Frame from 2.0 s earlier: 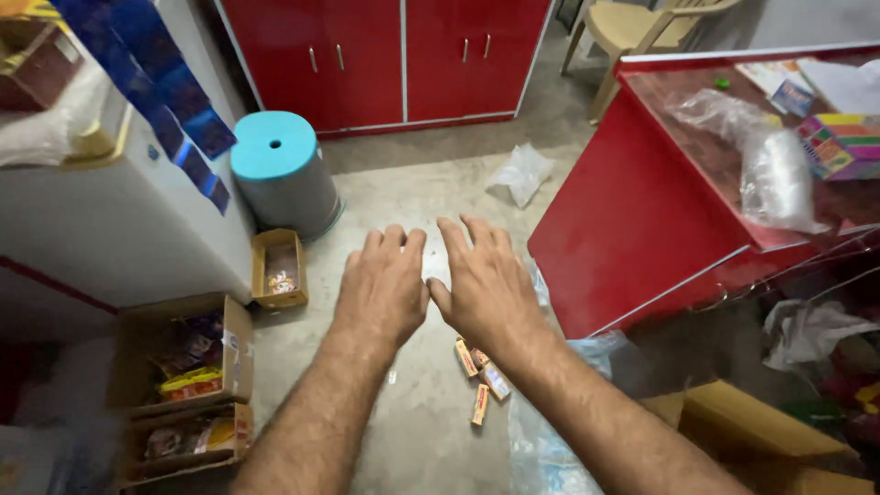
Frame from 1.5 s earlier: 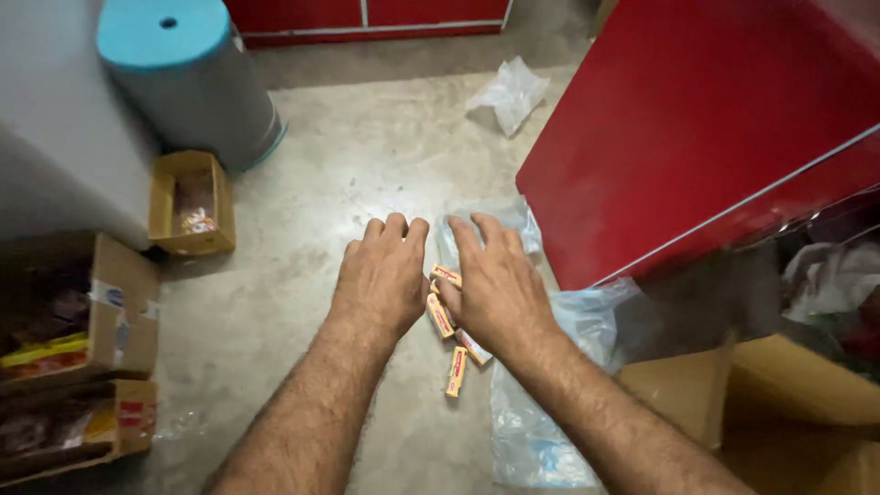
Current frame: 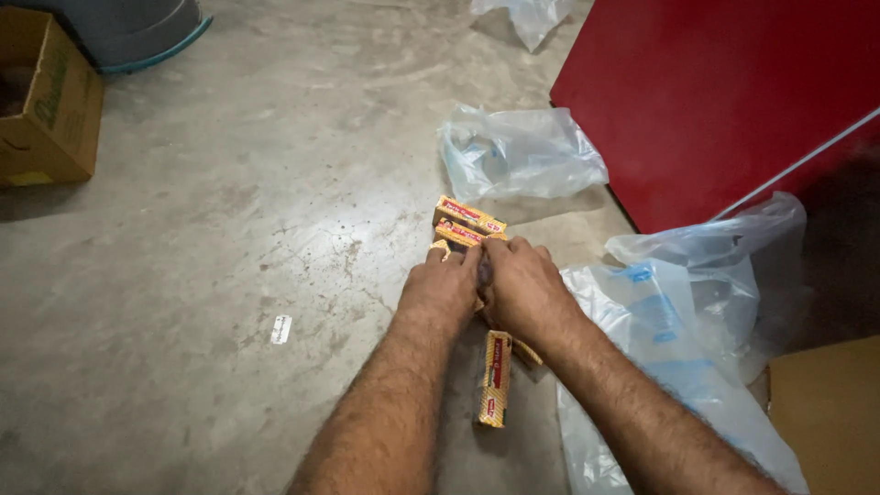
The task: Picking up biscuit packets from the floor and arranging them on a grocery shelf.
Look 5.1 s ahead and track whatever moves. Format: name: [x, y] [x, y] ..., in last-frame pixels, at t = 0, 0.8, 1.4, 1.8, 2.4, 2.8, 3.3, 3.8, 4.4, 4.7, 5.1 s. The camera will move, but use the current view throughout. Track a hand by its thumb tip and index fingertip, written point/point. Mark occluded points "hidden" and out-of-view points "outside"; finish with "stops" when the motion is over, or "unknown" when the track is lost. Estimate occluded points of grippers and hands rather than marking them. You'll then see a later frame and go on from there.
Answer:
Parle-G biscuit packets: [480, 292] [442, 278] [438, 275] [433, 267] [429, 266] [419, 284] [407, 292] [416, 292] [418, 288] [427, 267] [450, 213]
left hand: [469, 288]/[473, 251] [427, 303]/[425, 272] [424, 283]/[428, 248] [428, 279]/[418, 239] [449, 310]/[394, 255] [402, 321]/[370, 282] [403, 306]/[379, 273] [407, 298]/[376, 289] [407, 291]/[367, 297] [398, 259]/[364, 260] [407, 217]/[381, 217]
right hand: [489, 289]/[490, 247] [476, 285]/[461, 252] [461, 293]/[453, 257] [449, 297]/[459, 249] [452, 299]/[455, 256] [457, 291]/[446, 250] [428, 307]/[424, 260] [426, 308]/[455, 262] [417, 306]/[460, 267] [427, 286]/[470, 240] [447, 241]/[466, 214]

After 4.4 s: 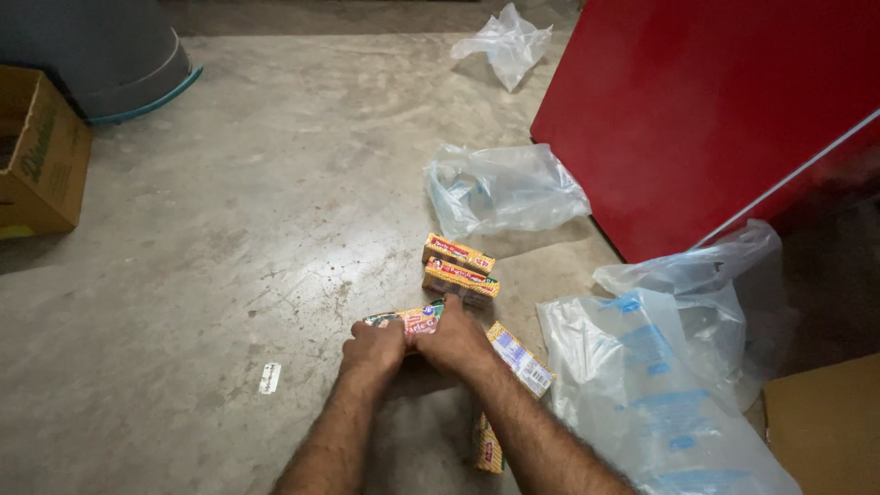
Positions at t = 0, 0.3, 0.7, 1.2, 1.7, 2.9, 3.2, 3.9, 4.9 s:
Parle-G biscuit packets: [408, 323] [412, 303] [428, 263] [433, 226] [415, 169] hidden hidden hidden hidden
left hand: [397, 325]/[358, 332] [388, 293]/[355, 295] [397, 253]/[372, 253] [395, 213]/[379, 201] [366, 141]/[341, 137] unknown
right hand: [407, 340]/[450, 300] [417, 320]/[459, 273] [436, 276]/[454, 249] [425, 258]/[476, 193] [402, 198]/[463, 130] unknown

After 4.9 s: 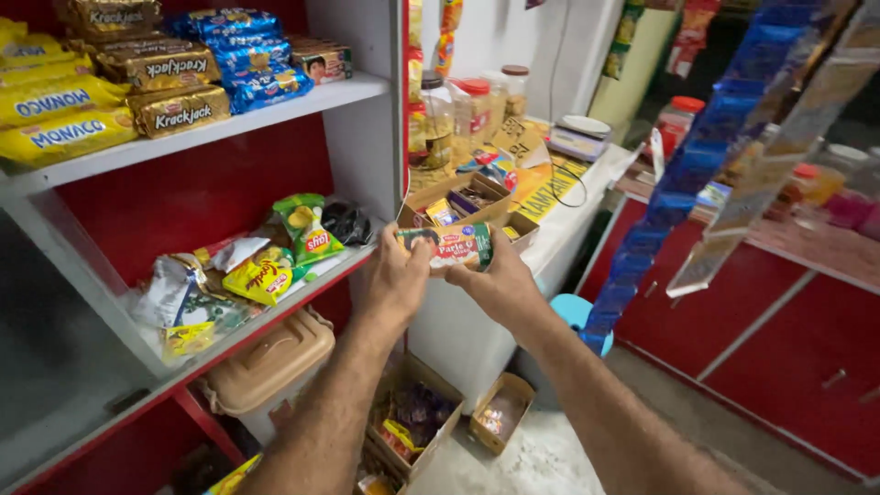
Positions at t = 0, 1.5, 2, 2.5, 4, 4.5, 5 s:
Parle-G biscuit packets: [445, 249] [372, 112] [383, 90] [377, 90] [349, 86] [355, 86] [354, 79]
left hand: [424, 240]/[391, 226] [360, 104]/[331, 99] [382, 86]/[347, 77] [375, 84]/[342, 72] [358, 92]/[340, 59] [357, 95]/[343, 68] [353, 98]/[341, 61]
right hand: [450, 272]/[468, 234] [385, 111]/[394, 100] [401, 89]/[405, 77] [393, 88]/[401, 64] [372, 91]/[367, 66] [375, 89]/[362, 64] [370, 90]/[360, 52]

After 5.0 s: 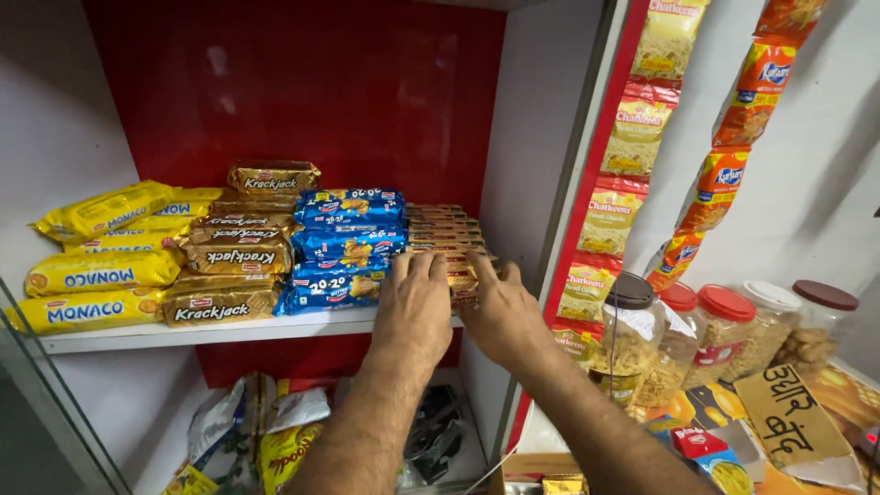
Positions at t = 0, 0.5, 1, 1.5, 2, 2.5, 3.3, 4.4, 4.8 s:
left hand: [432, 312]/[436, 256] [430, 295]/[436, 252] [431, 302]/[437, 256] [411, 335]/[420, 272] [363, 394]/[371, 331] outside/[317, 479] outside unknown
right hand: [465, 307]/[473, 247] [478, 302]/[479, 258] [481, 306]/[488, 254] [466, 329]/[489, 266] [400, 416]/[414, 350] outside unknown

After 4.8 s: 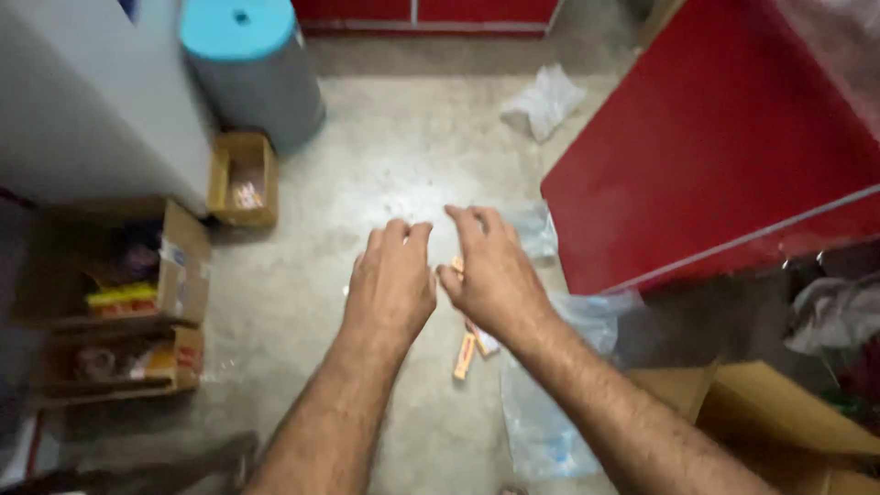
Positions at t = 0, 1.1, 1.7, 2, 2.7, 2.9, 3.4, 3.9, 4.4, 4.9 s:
Parle-G biscuit packets: [458, 265] [458, 265] [453, 273] [449, 272] [445, 282] [442, 288] [440, 298] stops
left hand: [428, 272]/[426, 228] [447, 292]/[453, 273] [450, 284]/[453, 260] [447, 285]/[451, 263] [441, 289]/[446, 263] [436, 295]/[436, 273] [439, 302]/[432, 267] [438, 278]/[421, 266] [431, 289]/[428, 265] [434, 270]/[429, 271]
right hand: [446, 270]/[452, 209] [460, 298]/[467, 273] [462, 290]/[468, 262] [462, 282]/[467, 256] [458, 290]/[456, 268] [453, 296]/[451, 274] [452, 299]/[457, 276] [456, 306]/[458, 277] [452, 296]/[465, 273] [455, 295]/[456, 273]

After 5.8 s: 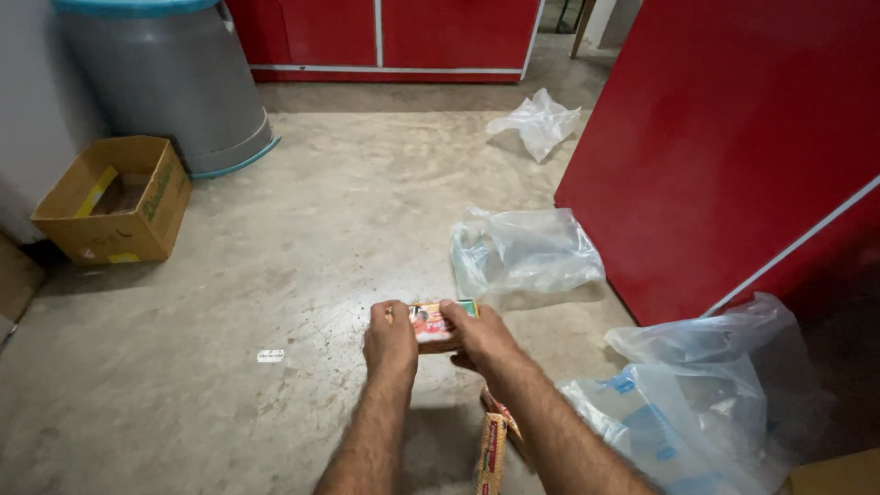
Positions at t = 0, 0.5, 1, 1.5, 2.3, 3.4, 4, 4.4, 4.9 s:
Parle-G biscuit packets: [433, 323] [429, 315] [429, 317] [408, 295] hidden hidden hidden hidden hidden
left hand: [399, 302]/[394, 305] [396, 295]/[386, 306] [399, 308]/[381, 302] [379, 290]/[359, 284] unknown
right hand: [449, 304]/[446, 318] [450, 301]/[449, 304] [452, 309]/[446, 311] [429, 291]/[434, 278] unknown

